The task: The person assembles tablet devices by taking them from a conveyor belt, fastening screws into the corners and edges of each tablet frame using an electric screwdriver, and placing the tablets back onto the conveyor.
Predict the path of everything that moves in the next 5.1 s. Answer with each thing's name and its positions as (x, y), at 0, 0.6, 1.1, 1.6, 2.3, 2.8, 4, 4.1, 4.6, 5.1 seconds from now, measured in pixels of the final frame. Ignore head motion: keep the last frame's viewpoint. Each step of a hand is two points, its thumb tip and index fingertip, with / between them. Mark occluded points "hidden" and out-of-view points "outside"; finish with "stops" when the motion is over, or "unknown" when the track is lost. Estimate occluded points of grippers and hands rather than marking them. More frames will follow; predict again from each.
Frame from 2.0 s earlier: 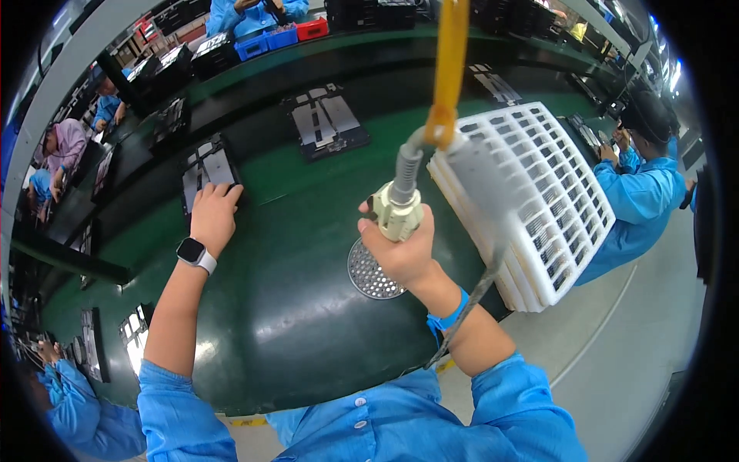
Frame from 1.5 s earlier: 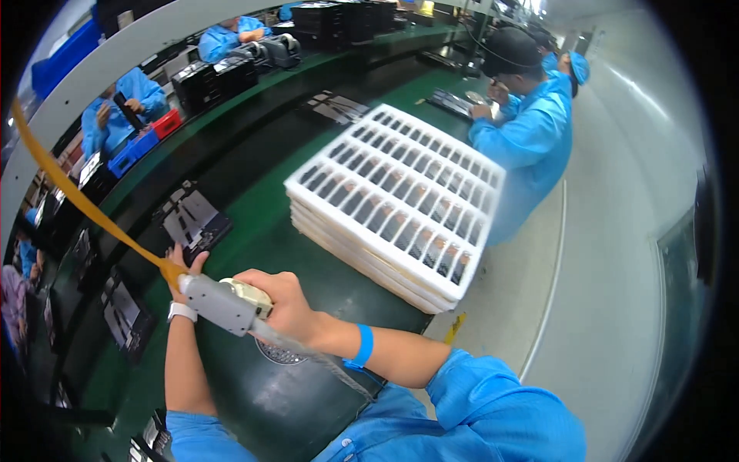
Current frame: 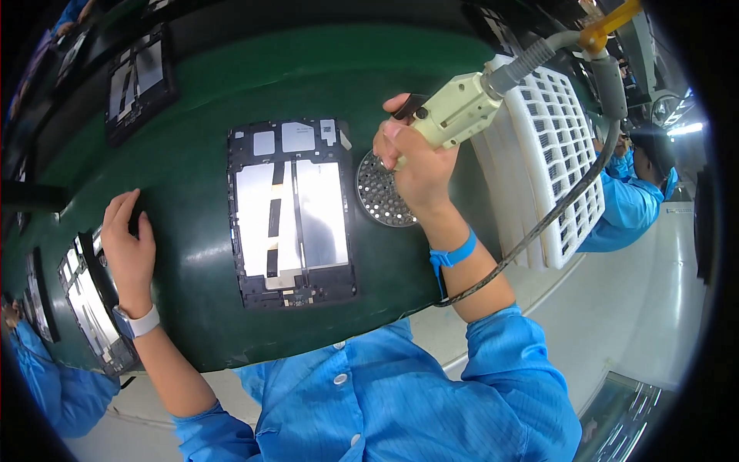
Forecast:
pale green electric screwdriver: (450, 113) (457, 115) (444, 113) (484, 134) (488, 124) (450, 144) (491, 152) (483, 153) (471, 147) (468, 144)
open tablet frame: (292, 214) (292, 214) (292, 214) (292, 214) (292, 218) (309, 278) (313, 280) stops
small black wired component: hidden (134, 203) (135, 206) (273, 129) (316, 117) hidden hidden hidden hidden hidden
left hand: (136, 215)/(134, 192) (136, 199)/(130, 182) (139, 197)/(135, 183) (288, 139)/(279, 125) (330, 124)/(324, 118) (332, 189)/(325, 184) (332, 191)/(326, 184) (332, 191)/(326, 184) (331, 193)/(325, 188) (320, 189)/(319, 185)
right hand: (389, 125)/(391, 106) (396, 127)/(394, 106) (380, 127)/(385, 110) (417, 139)/(419, 106) (423, 125)/(427, 97) (372, 164)/(366, 120) (429, 149)/(425, 112) (424, 149)/(420, 117) (411, 148)/(409, 127) (411, 144)/(406, 117)

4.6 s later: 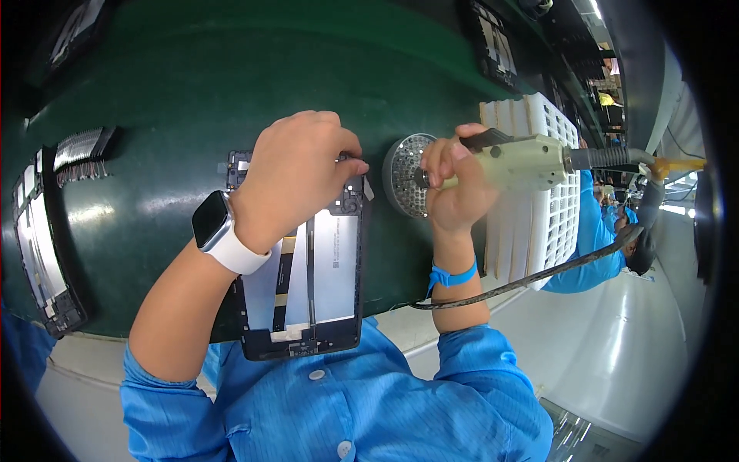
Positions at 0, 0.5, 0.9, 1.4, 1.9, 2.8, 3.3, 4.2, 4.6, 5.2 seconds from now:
pale green electric screwdriver: (512, 164) (514, 161) (508, 133) (491, 133) (518, 150) (524, 167) (522, 164) (514, 165) (506, 143) (487, 135)
left hand: (355, 164)/(348, 156) (344, 156)/(343, 151) (345, 151)/(341, 146) (344, 152)/(344, 152) (346, 155)/(348, 150) (355, 179)/(360, 169) (353, 180)/(360, 169) (352, 181)/(359, 168) (346, 163)/(369, 137) (343, 166)/(360, 148)
right hand: (454, 145)/(461, 125) (461, 142)/(465, 116) (434, 115)/(431, 84) (417, 115)/(420, 89) (452, 124)/(452, 85) (467, 147)/(455, 91) (461, 144)/(453, 91) (445, 148)/(436, 95) (431, 126)/(424, 86) (402, 124)/(399, 97)

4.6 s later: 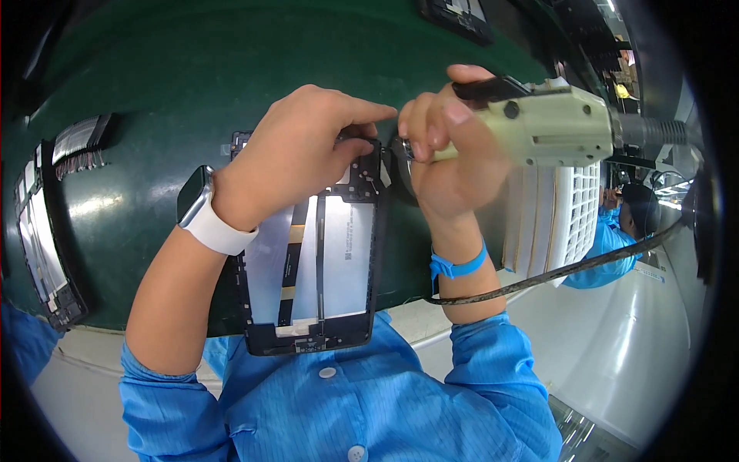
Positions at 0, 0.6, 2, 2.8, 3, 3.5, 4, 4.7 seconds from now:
pale green electric screwdriver: (533, 127) (512, 118) (572, 172) (572, 172) (577, 172) (579, 183) (565, 167) (573, 168)
open tablet frame: (307, 244) (332, 234) (374, 249) (393, 261) (377, 223) (273, 223) outside hidden
open tablet frame: (457, 15) (457, 15) (457, 15) (457, 15) (457, 15) (457, 15) (457, 15) outside
left hand: (359, 147)/(384, 118) (355, 149)/(374, 131) (351, 201)/(358, 186) (356, 205)/(371, 195) (319, 145)/(330, 138) (336, 337)/(356, 305) (204, 29)/(232, 2) outside
right hand: (453, 105)/(443, 62) (420, 103)/(416, 74) (565, 158)/(557, 135) (557, 144)/(558, 125) (554, 141)/(559, 123) (540, 150)/(550, 125) (528, 139)/(544, 121) (519, 145)/(535, 123)

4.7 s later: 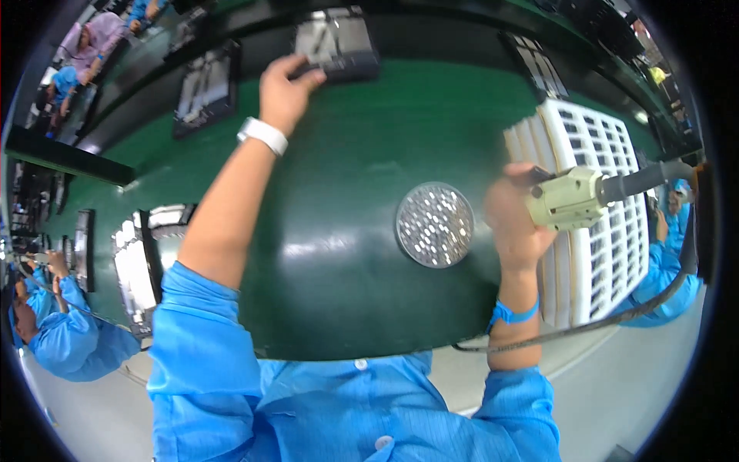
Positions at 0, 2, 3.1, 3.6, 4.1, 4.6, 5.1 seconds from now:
pale green electric screwdriver: (566, 199) (519, 204) (536, 204) (542, 181) (432, 169) (423, 164) (417, 162)
open tablet frame: (336, 45) (327, 197) (325, 200) (333, 293) (334, 303) stops
left hand: (322, 77)/(306, 59) (365, 108)/(359, 100) (359, 109)/(358, 104) (358, 202)/(360, 201) (356, 213)/(355, 211) stops
right hand: (500, 194)/(514, 166) (455, 207)/(467, 176) (473, 200)/(485, 169) (478, 175)/(476, 142) (370, 165)/(369, 148) (356, 170)/(357, 149) (349, 176)/(353, 164)

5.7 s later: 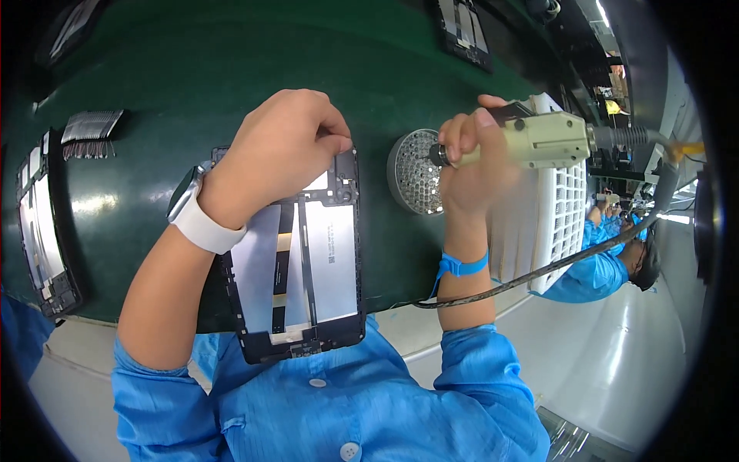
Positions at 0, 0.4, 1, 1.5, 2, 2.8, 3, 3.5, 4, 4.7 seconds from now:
pale green electric screwdriver: (533, 141) (520, 134) (532, 139) (499, 142) (488, 152) (549, 171) (551, 178) (528, 162) (518, 152) (530, 165)
open tablet frame: (294, 254) (295, 251) (293, 253) (283, 249) (276, 253) (282, 247) (287, 228) outside outside outside
open tablet frame: (464, 29) (464, 29) (464, 29) (464, 29) (464, 29) (464, 29) (464, 29) (464, 29) outside (296, 101)
left hand: (336, 141)/(335, 137) (335, 141)/(336, 136) (335, 141)/(335, 136) (338, 140)/(342, 139) (337, 138)/(342, 142) (335, 323)/(337, 268) (320, 326)/(336, 297) (215, 12)/outside (379, 26)/(372, 4) (230, 205)/(226, 163)
right hand: (481, 112)/(483, 98) (465, 110)/(467, 99) (468, 108)/(470, 94) (385, 126)/(398, 89) (378, 137)/(377, 107) (483, 137)/(492, 111) (495, 145)/(505, 120) (473, 140)/(489, 115) (469, 135)/(483, 112) (476, 143)/(487, 118)

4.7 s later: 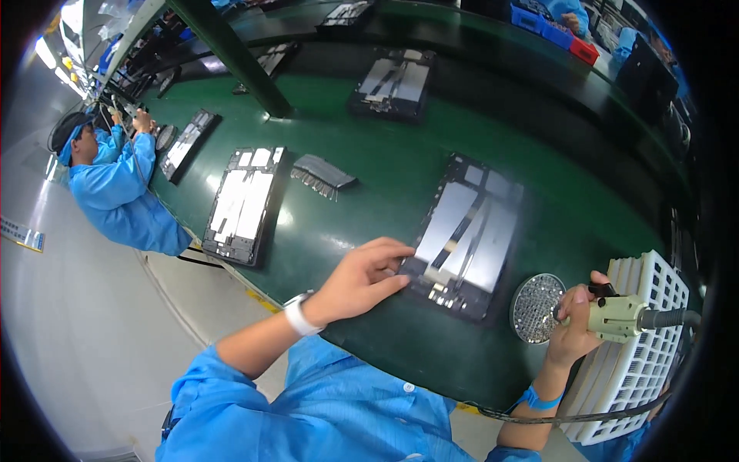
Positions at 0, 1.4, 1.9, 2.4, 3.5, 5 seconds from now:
pale green electric screwdriver: (612, 318) (614, 311) (622, 306) (616, 291) (586, 248) (581, 249)
open tablet frame: (465, 237) (477, 263) (464, 312) (462, 310) (435, 309) (436, 312)
left hand: (403, 274)/(413, 248) (502, 206)/(500, 189) (491, 259)/(497, 246) (493, 262)/(494, 257) stops
right hand: (577, 292)/(593, 273) (571, 281)/(598, 269) (586, 277)/(599, 264) (584, 269)/(590, 257) (538, 230)/(544, 214) (531, 235)/(539, 220)

